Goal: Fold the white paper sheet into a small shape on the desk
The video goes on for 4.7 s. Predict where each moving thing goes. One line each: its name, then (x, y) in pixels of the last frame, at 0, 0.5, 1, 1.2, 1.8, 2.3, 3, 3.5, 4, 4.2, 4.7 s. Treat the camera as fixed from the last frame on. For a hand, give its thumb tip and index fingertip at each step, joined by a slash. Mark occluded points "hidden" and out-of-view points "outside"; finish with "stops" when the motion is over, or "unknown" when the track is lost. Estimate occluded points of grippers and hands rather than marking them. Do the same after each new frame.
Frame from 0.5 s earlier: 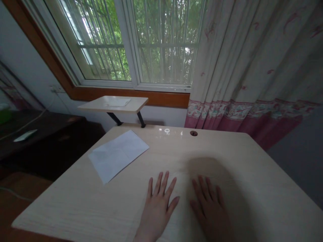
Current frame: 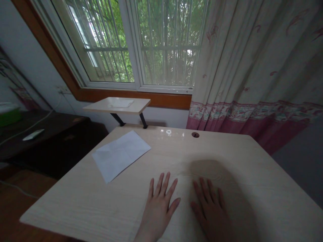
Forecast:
square white paper sheet: (120, 155) (120, 155) (118, 155) (120, 156) (159, 151) (171, 158) (180, 160) (181, 157) (181, 156) (184, 156) (189, 171)
right hand: (191, 202)/(194, 183) (187, 183)/(182, 173) (169, 164)/(164, 157) (170, 163)/(165, 156) (196, 161)/(190, 153) (196, 166)/(189, 159) (198, 173)/(193, 160) (196, 173)/(192, 164) (199, 169)/(194, 167) (204, 165)/(199, 164) (206, 169)/(203, 165)

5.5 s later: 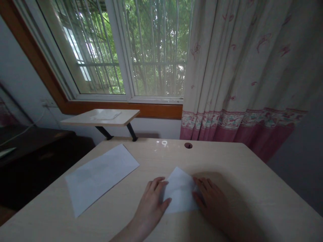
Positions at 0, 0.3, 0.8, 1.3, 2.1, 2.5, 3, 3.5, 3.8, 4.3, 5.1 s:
square white paper sheet: (179, 194) (178, 200) (176, 214) (181, 220) (185, 214) (182, 204) (182, 202) (182, 203) (180, 202) (181, 212) (183, 213)
left hand: (166, 198)/(168, 184) (163, 205)/(165, 178) (171, 189)/(171, 192) (174, 197)/(174, 197) (177, 215)/(182, 202) (176, 220)/(184, 201) (179, 218)/(181, 194) (180, 221)/(181, 195) (176, 208)/(180, 200) (175, 213)/(178, 197) (174, 207)/(183, 200)
right hand: (197, 191)/(194, 181) (197, 191)/(193, 181) (194, 200)/(186, 192) (193, 197)/(194, 203) (198, 190)/(198, 196) (194, 200)/(189, 189) (189, 215)/(186, 192) (190, 215)/(186, 191) (191, 215)/(184, 192) (197, 208)/(183, 198) (196, 203)/(191, 181)

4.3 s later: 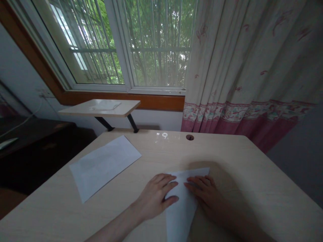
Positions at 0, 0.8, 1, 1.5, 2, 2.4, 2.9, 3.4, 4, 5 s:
square white paper sheet: (182, 198) (184, 199) (185, 200) (187, 197) (187, 199) (187, 200) (187, 200) (188, 201) (188, 202) (186, 193)
left hand: (177, 199)/(179, 185) (176, 194)/(184, 188) (175, 194)/(185, 188) (183, 181)/(189, 180) (192, 174)/(196, 170) (194, 174)/(197, 169) (193, 174)/(197, 169) (193, 173)/(196, 169) (193, 174)/(197, 169) (174, 177)/(174, 176)
right hand: (197, 195)/(184, 186) (196, 190)/(192, 171) (197, 183)/(194, 168) (197, 178)/(197, 164) (201, 175)/(203, 179) (201, 177)/(203, 181) (203, 190)/(206, 195) (203, 194)/(206, 199) (203, 197)/(207, 202) (201, 196)/(193, 182)

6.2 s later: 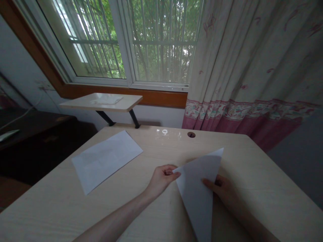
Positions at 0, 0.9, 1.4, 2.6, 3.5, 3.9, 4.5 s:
square white paper sheet: (197, 187) (187, 186) stops
left hand: (182, 173)/(180, 173) (171, 171)/(182, 166) (170, 173)/(184, 169) stops
right hand: (203, 179)/(201, 180) (199, 181)/(195, 179) (202, 186)/(192, 180) (203, 228)/(188, 199) (201, 183)/(204, 190) (202, 184)/(205, 192) (200, 223)/(203, 229)

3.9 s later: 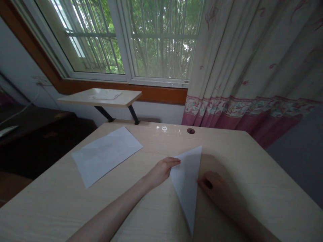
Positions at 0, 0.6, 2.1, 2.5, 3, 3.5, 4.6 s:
square white paper sheet: (186, 182) (186, 182) (178, 164) (179, 163) (183, 162) (181, 167) (184, 175)
left hand: (171, 167)/(183, 164) (171, 167)/(183, 164) (175, 171)/(167, 154) (176, 171)/(172, 153) (174, 165)/(173, 147) (171, 164)/(177, 170) (178, 180)/(181, 168)
right hand: (200, 179)/(204, 186) (198, 215)/(201, 220) (195, 163)/(195, 155) (196, 164)/(195, 152) (202, 160)/(198, 151) (209, 158)/(204, 158) (194, 176)/(194, 160)

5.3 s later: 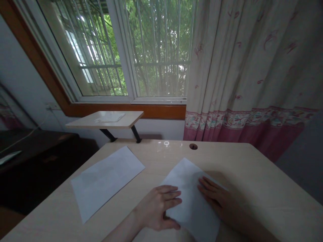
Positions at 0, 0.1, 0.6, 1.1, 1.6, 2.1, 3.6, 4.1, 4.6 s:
square white paper sheet: (189, 196) (189, 193) (187, 187) (186, 185) (188, 185) (186, 184) (189, 205) (193, 197) (198, 197)
left hand: (179, 231)/(184, 202) (178, 226)/(184, 204) (176, 201)/(174, 200) (170, 188)/(170, 177) (172, 198)/(184, 192) (179, 200)/(187, 189) (176, 196)/(169, 188) (175, 188)/(173, 185) (178, 191)/(178, 195)
right hand: (205, 198)/(196, 188) (205, 202)/(195, 191) (218, 216)/(202, 197) (212, 199)/(204, 185) (211, 195)/(209, 183) (200, 202)/(190, 188) (201, 203)/(194, 189) (207, 188)/(205, 177) (205, 190)/(203, 194)

